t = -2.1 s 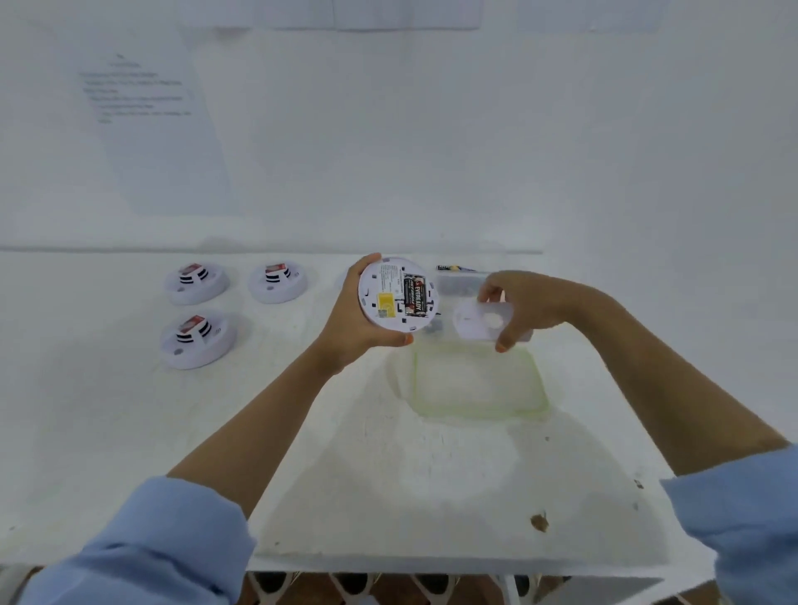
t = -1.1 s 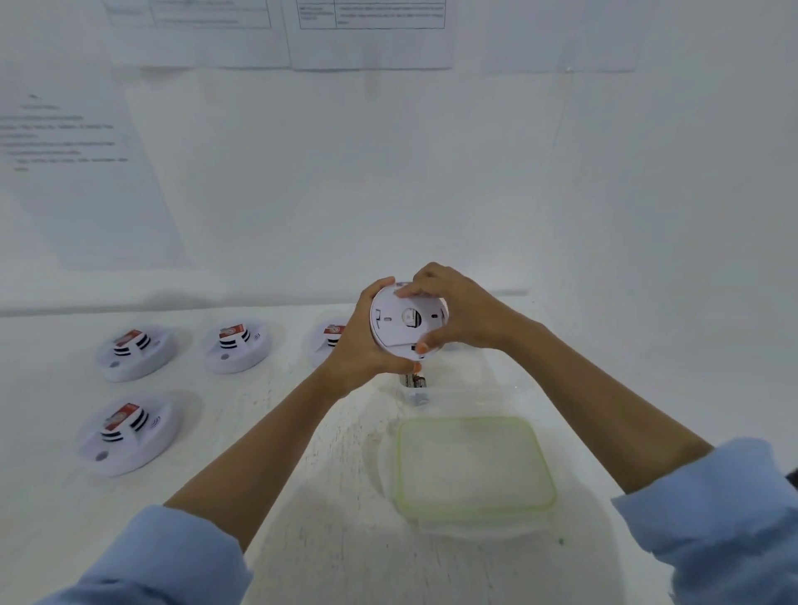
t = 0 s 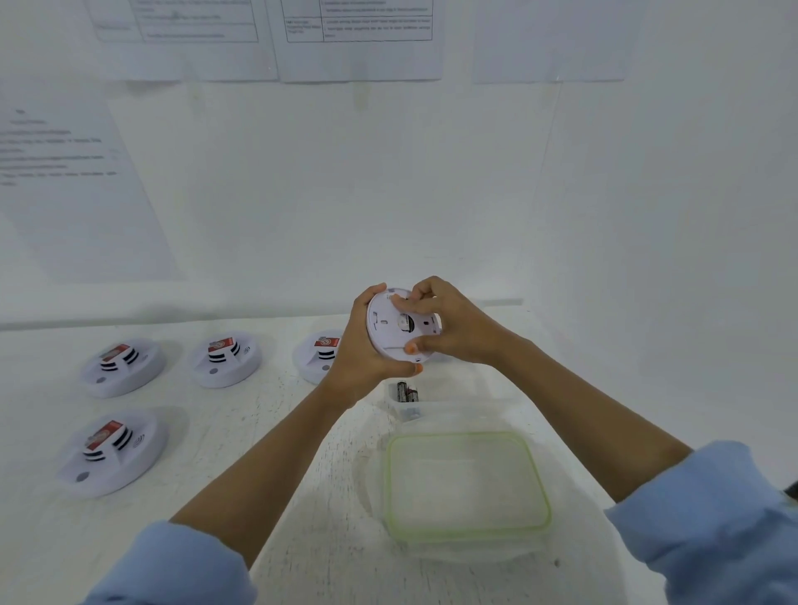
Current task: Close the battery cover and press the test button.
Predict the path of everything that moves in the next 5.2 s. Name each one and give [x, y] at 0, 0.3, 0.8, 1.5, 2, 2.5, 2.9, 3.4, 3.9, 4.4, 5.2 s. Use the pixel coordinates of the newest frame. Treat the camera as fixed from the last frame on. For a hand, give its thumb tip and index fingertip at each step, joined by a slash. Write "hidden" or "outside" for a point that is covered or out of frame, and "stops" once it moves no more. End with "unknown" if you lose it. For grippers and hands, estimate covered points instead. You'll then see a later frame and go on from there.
white round smoke alarm: [403, 326] [403, 323] [405, 322] [382, 310] [276, 396] [261, 430] stops
left hand: [424, 370]/[394, 294] [422, 369]/[392, 293] [424, 368]/[395, 291] [401, 351]/[370, 255] [264, 424]/[259, 363] [246, 459]/[242, 393] stops
right hand: [403, 347]/[390, 305] [402, 343]/[392, 299] [403, 333]/[404, 278] [372, 321]/[389, 276] [280, 409]/[296, 358] [259, 456]/[295, 393] [261, 458]/[299, 395] [261, 458]/[297, 395] [258, 458]/[298, 393] [281, 449]/[281, 401] [280, 449]/[279, 403]

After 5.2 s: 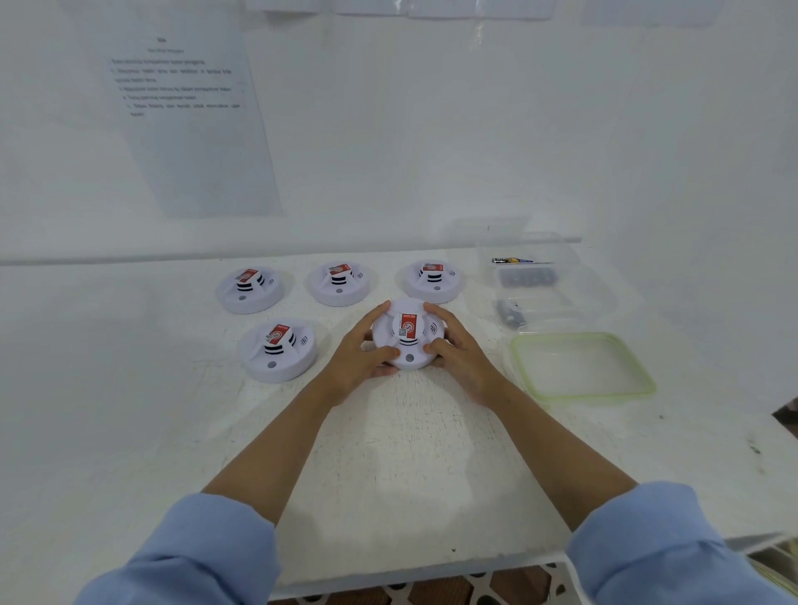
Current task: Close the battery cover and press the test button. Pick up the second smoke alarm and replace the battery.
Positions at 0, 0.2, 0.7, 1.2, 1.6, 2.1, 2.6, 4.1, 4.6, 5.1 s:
white round smoke alarm: [431, 279] [431, 279] [431, 279] [431, 279] [431, 279] [431, 279] [431, 279] [429, 284] [429, 280] [479, 234]
left hand: [401, 348]/[392, 303] [401, 349]/[391, 303] [400, 349]/[392, 303] [401, 350]/[391, 304] [400, 349]/[391, 304] [401, 350]/[390, 304] [396, 339]/[383, 299] [433, 298]/[410, 256] [452, 291]/[413, 262] [509, 251]/[466, 204]
right hand: [424, 345]/[421, 309] [423, 345]/[420, 309] [423, 344]/[420, 308] [424, 345]/[419, 309] [424, 344]/[420, 308] [426, 344]/[419, 310] [415, 348]/[419, 307] [427, 270]/[439, 254] [422, 275]/[432, 251] [483, 231]/[484, 200]

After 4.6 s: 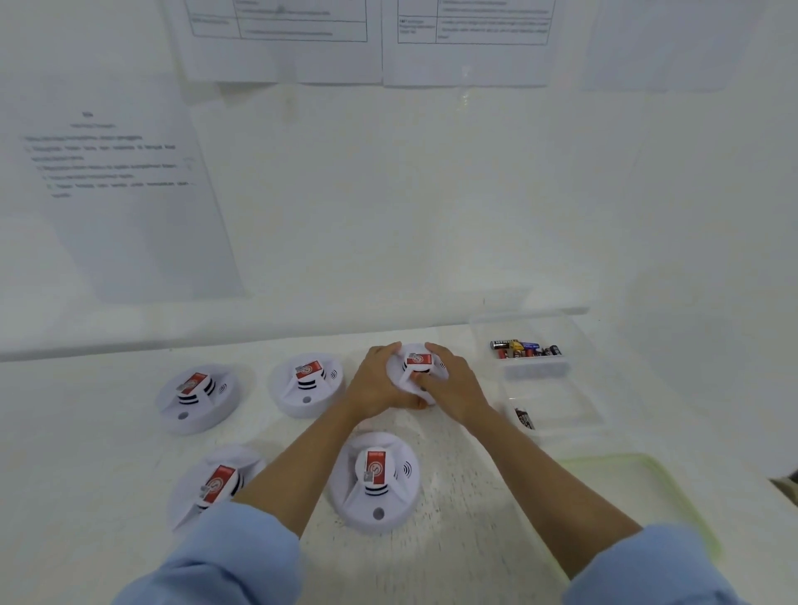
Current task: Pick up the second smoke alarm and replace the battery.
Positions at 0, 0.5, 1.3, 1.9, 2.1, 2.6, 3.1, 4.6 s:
white round smoke alarm: [418, 372] [486, 326] [582, 332] [569, 351] [555, 348] [558, 353] [557, 358] [545, 390]
white battery cover plate: hidden hidden [574, 326] [562, 346] [550, 343] [545, 347] [553, 354] [620, 524]
left hand: [445, 403]/[399, 350] [515, 361]/[459, 290] [599, 383]/[546, 297] [581, 393]/[560, 324] [577, 392]/[525, 317] [575, 395]/[535, 318] [580, 403]/[530, 321] [552, 451]/[510, 348]
right hand: [408, 374]/[419, 347] [481, 332]/[480, 292] [589, 342]/[583, 311] [575, 373]/[559, 315] [563, 375]/[542, 317] [560, 383]/[536, 324] [570, 386]/[542, 324] [573, 427]/[551, 369]

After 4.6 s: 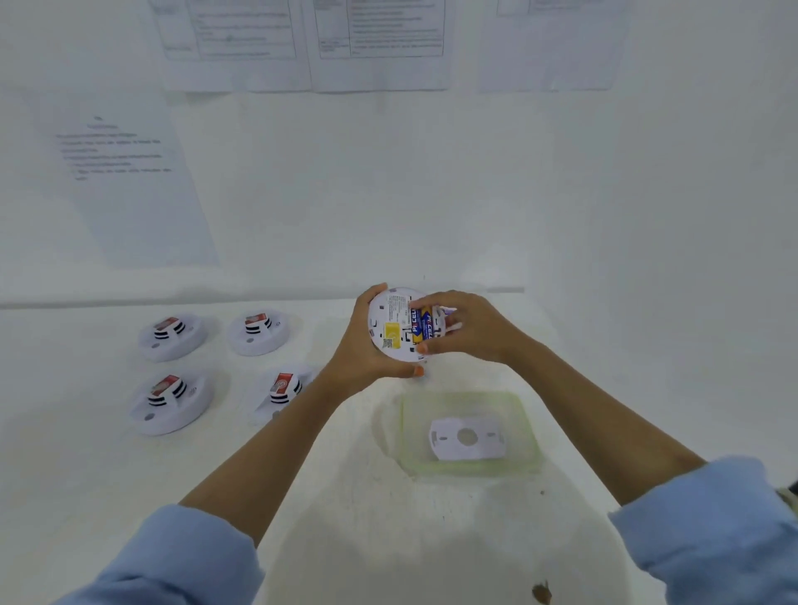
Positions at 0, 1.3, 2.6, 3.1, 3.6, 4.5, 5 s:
white round smoke alarm: [405, 324] [414, 306] [416, 302] [413, 299] [405, 295] [398, 282] [406, 283]
blue and yellow battery: [428, 322] [438, 306] [430, 359] stops
blue and yellow battery: [416, 324] [424, 307] [431, 294] [450, 283] [439, 360] stops
blue and yellow battery: hidden hidden hidden hidden hidden [442, 297] [423, 263]
left hand: [413, 375]/[390, 295] [422, 346]/[407, 283] [428, 341]/[405, 278] [423, 337]/[402, 275] [415, 331]/[393, 272] [409, 315]/[384, 264] [415, 321]/[391, 266]
right hand: [419, 351]/[411, 309] [424, 322]/[420, 292] [419, 303]/[433, 288] [444, 285]/[454, 272] [454, 334]/[450, 332] [436, 288]/[436, 288] [422, 256]/[422, 249]

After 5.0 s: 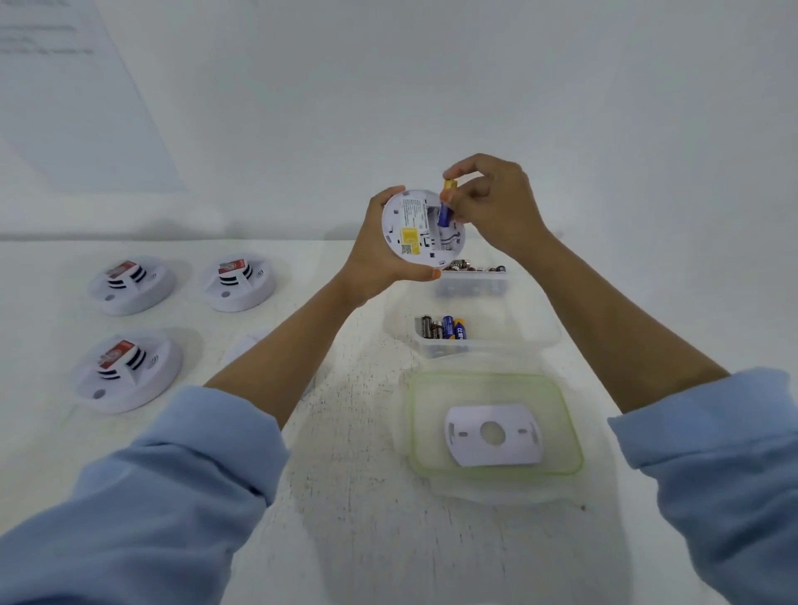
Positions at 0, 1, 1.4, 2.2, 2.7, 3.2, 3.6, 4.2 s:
white round smoke alarm: [423, 230] [434, 232] [418, 225] [410, 228] [431, 225] [435, 222] [429, 220] [440, 223]
blue and yellow battery: [446, 203] [447, 231] [431, 222] [421, 225] [443, 222] [447, 219] [442, 218] [452, 221]
red and black battery: hidden hidden hidden [467, 230] [461, 206] [464, 212] [456, 215] [464, 218]
left hand: [432, 281]/[403, 205] [443, 287]/[419, 200] [426, 276]/[402, 199] [417, 276]/[392, 202] [443, 275]/[413, 195] [450, 278]/[417, 192] [442, 276]/[411, 192] [450, 278]/[424, 194]
right hand: [447, 193]/[447, 182] [446, 250]/[447, 203] [477, 225]/[469, 221] [471, 234]/[475, 213] [460, 208]/[461, 182] [463, 207]/[461, 185] [453, 234]/[444, 217] [462, 221]/[464, 215]

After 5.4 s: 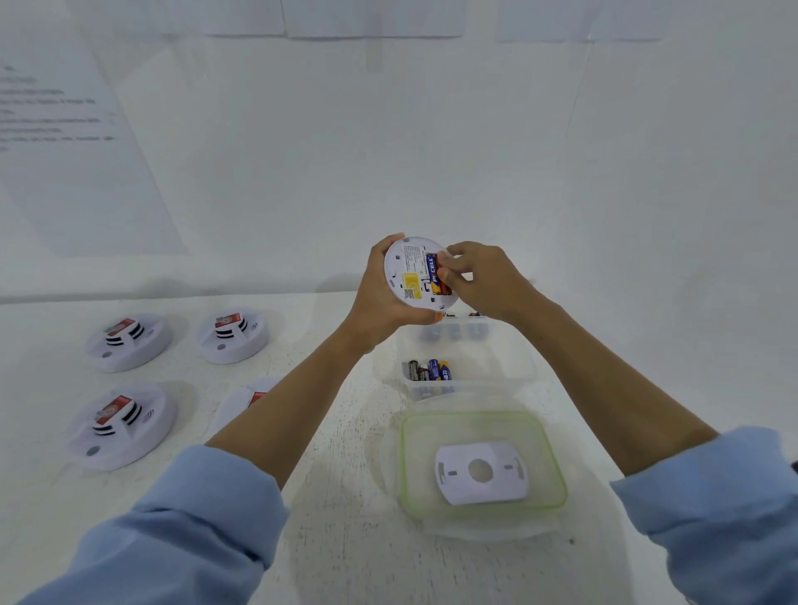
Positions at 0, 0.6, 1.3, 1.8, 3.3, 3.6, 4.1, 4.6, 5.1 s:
white round smoke alarm: [421, 276] [419, 310] [407, 387] [413, 367] [422, 301] [425, 302] [423, 294] [399, 275] [326, 309]
white battery cover plate: [481, 472] [481, 472] [479, 470] [479, 464] [427, 298] [429, 299] [426, 291] hidden hidden
blue and yellow battery: [434, 273] [429, 309] [420, 384] [427, 365] hidden hidden hidden hidden hidden
red and black battery: [444, 273] [441, 311] [434, 385] [442, 365] hidden hidden hidden hidden hidden
left hand: [435, 323]/[409, 248] [429, 366]/[404, 281] [427, 454]/[386, 348] [431, 435]/[393, 330] [438, 355]/[416, 270] [441, 355]/[416, 271] [443, 341]/[413, 262] [421, 318]/[367, 214] [320, 327]/[313, 281]
right hand: [442, 265]/[434, 258] [451, 323]/[448, 276] [484, 498]/[464, 442] [486, 492]/[458, 434] [429, 327]/[414, 286] [432, 325]/[410, 277] [424, 315]/[414, 267] [388, 288]/[401, 235] [320, 329]/[344, 284]

